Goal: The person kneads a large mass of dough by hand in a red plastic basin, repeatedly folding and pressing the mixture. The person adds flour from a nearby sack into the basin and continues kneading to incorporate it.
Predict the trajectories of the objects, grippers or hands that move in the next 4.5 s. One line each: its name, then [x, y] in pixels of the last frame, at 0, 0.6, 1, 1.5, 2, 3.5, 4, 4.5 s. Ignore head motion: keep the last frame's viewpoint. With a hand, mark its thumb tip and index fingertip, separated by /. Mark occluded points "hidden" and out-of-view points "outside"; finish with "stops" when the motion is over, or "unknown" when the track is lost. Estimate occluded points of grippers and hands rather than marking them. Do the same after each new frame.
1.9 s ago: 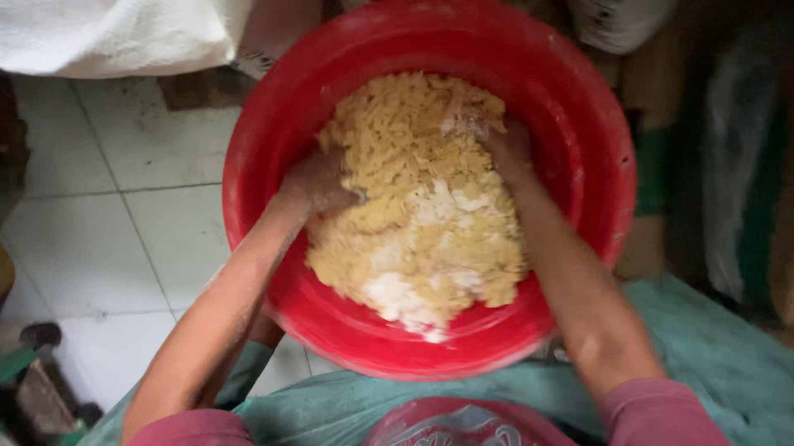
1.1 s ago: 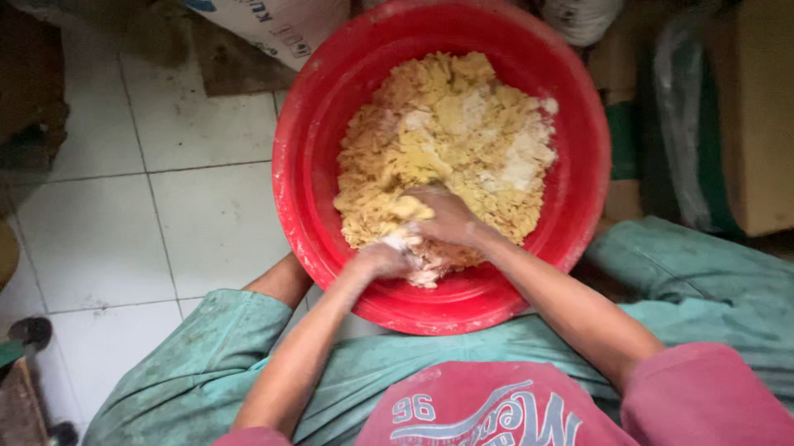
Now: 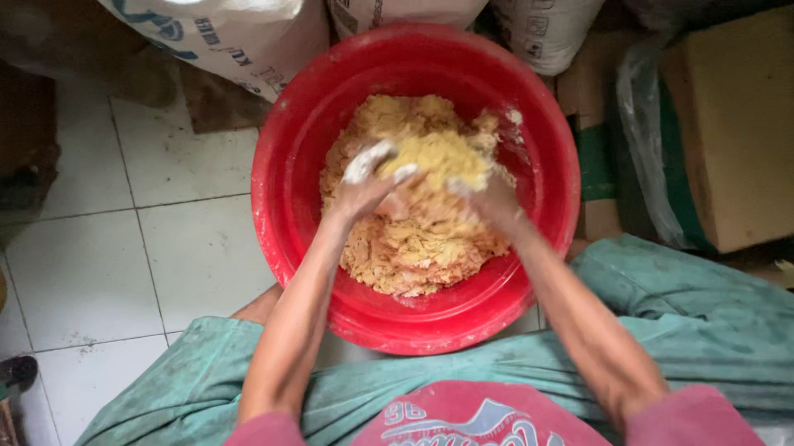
left hand: [411, 171]/[394, 154] [358, 173]/[329, 159] [352, 135]/[353, 130] [329, 108]/[356, 112] [427, 258]/[414, 190] [347, 153]/[330, 147] [336, 128]/[355, 129] [472, 178]/[453, 136]
right hand: [444, 185]/[453, 165] [473, 145]/[466, 140] [442, 101]/[434, 104] [439, 134]/[431, 129] [451, 200]/[464, 164] [451, 128]/[449, 117] [422, 125]/[415, 132] [484, 194]/[494, 168]

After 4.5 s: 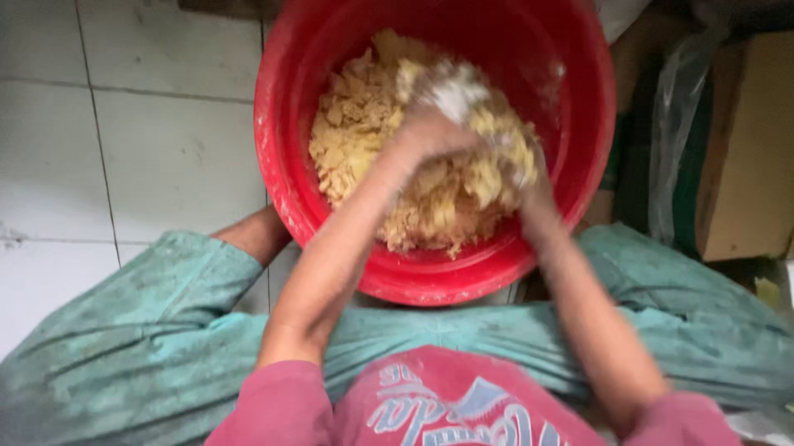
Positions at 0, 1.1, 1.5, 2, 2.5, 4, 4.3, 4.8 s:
left hand: [498, 145]/[486, 93] [395, 235]/[395, 150] [420, 148]/[423, 69] [391, 172]/[373, 105] [404, 213]/[437, 169] [398, 63]/[379, 37] [425, 94]/[409, 68] [418, 230]/[440, 176]
right hand: [501, 164]/[514, 140] [438, 190]/[436, 138] [415, 154]/[451, 82] [456, 165]/[481, 126] [431, 219]/[447, 185] [470, 67]/[480, 59] [484, 114]/[479, 105] [437, 225]/[448, 179]

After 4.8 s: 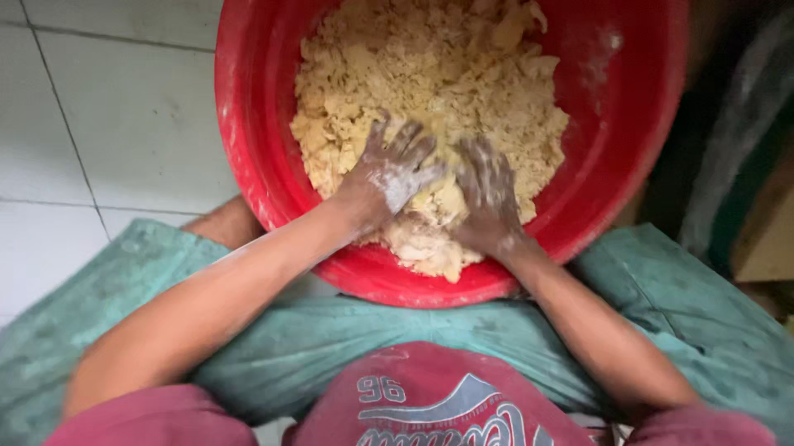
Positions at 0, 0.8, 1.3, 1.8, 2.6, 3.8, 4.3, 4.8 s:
crumbly yellow dough: [428, 124] [428, 135] [432, 133] [429, 114] [430, 107] [433, 109] [433, 118] [430, 119]
left hand: [419, 217]/[450, 157] [430, 237]/[434, 161] [449, 100]/[428, 44] [417, 209]/[423, 151] [430, 84]/[422, 5] [401, 4]/outside [432, 159]/[397, 107] [423, 55]/outside
right hand: [441, 209]/[459, 157] [452, 224]/[505, 151] [448, 114]/[478, 41] [420, 219]/[437, 146] [436, 105]/[468, 46] [462, 34]/[489, 11] [444, 232]/[481, 173] [447, 43]/outside

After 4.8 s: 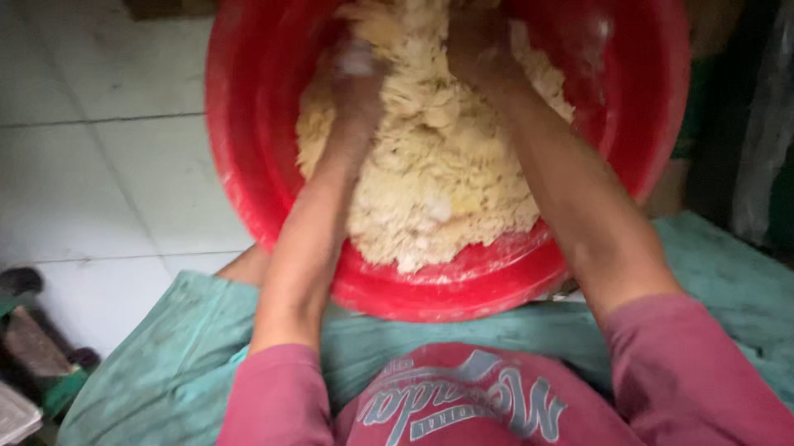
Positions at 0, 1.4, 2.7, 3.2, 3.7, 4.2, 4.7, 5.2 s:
crumbly yellow dough: [434, 130] [436, 118] [452, 118] [455, 126] [455, 108] [453, 119] [446, 126] [443, 135]
left hand: [414, 72]/[378, 7] [414, 133]/[391, 112] [429, 221]/[425, 212] [413, 77]/[384, 42] outside [368, 144]/[333, 129] [327, 44]/[347, 33] [348, 43]/[352, 30]
right hand: [439, 50]/outside [450, 157]/[467, 140] [344, 190]/[335, 144] [542, 118]/[559, 88] [511, 16]/[524, 5] [395, 199]/[417, 130] outside [443, 35]/[456, 30]

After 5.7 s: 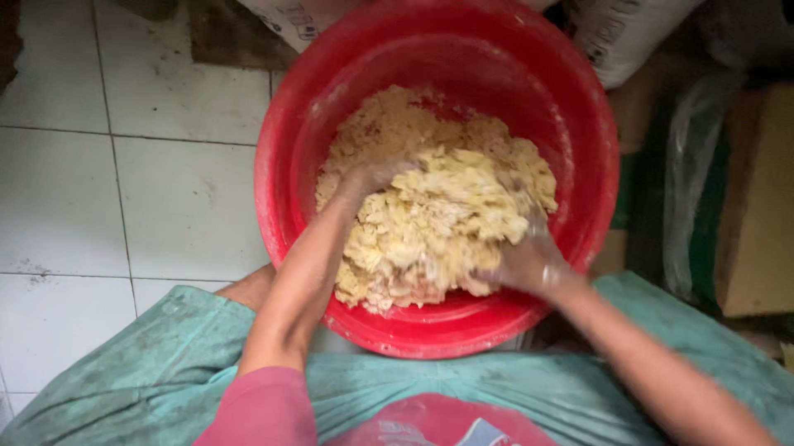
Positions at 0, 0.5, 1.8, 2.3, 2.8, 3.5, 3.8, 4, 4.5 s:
crumbly yellow dough: [434, 201] [427, 197] [430, 188] [432, 188] [429, 191] [430, 177] stops
left hand: [412, 165]/[420, 163] [370, 135]/[352, 123] [405, 154]/[383, 106] [373, 254]/[390, 190] [387, 146]/[345, 120] [405, 222]/[412, 145] [410, 160]/[401, 104] [403, 196]/[393, 150] [384, 190]/[381, 186]
right hand: [476, 266]/[477, 219] [400, 129]/[420, 91] [426, 154]/[457, 99] [442, 266]/[453, 209] [429, 151]/[449, 110] [439, 197]/[434, 155] [455, 120]/[451, 101] [455, 177]/[453, 166] [384, 216]/[389, 171]

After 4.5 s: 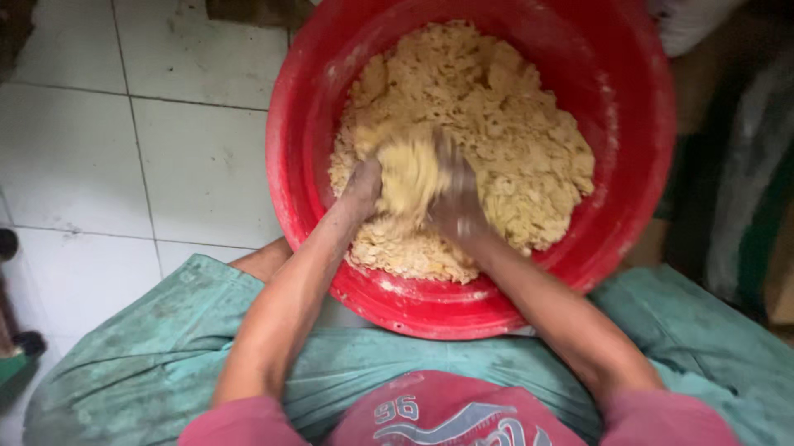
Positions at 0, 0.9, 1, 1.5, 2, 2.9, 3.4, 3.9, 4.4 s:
crumbly yellow dough: [457, 154] [458, 153] [458, 149] [454, 159] [455, 154] [455, 163] [459, 194] [452, 173] [457, 156]
left hand: [406, 164]/[403, 159] [433, 265]/[446, 204] [446, 246]/[451, 155] [435, 151]/[411, 115] [411, 181]/[357, 132] [452, 147]/[452, 145] [487, 147]/[476, 143] [452, 170]/[455, 147] [425, 261]/[465, 177]
right hand: [405, 194]/[412, 146] [484, 267]/[483, 220] [478, 228]/[460, 171] [466, 112]/[484, 78] [500, 170]/[525, 120] [488, 151]/[517, 138] [377, 77]/[380, 75] [506, 142]/[511, 87] [438, 273]/[445, 203]

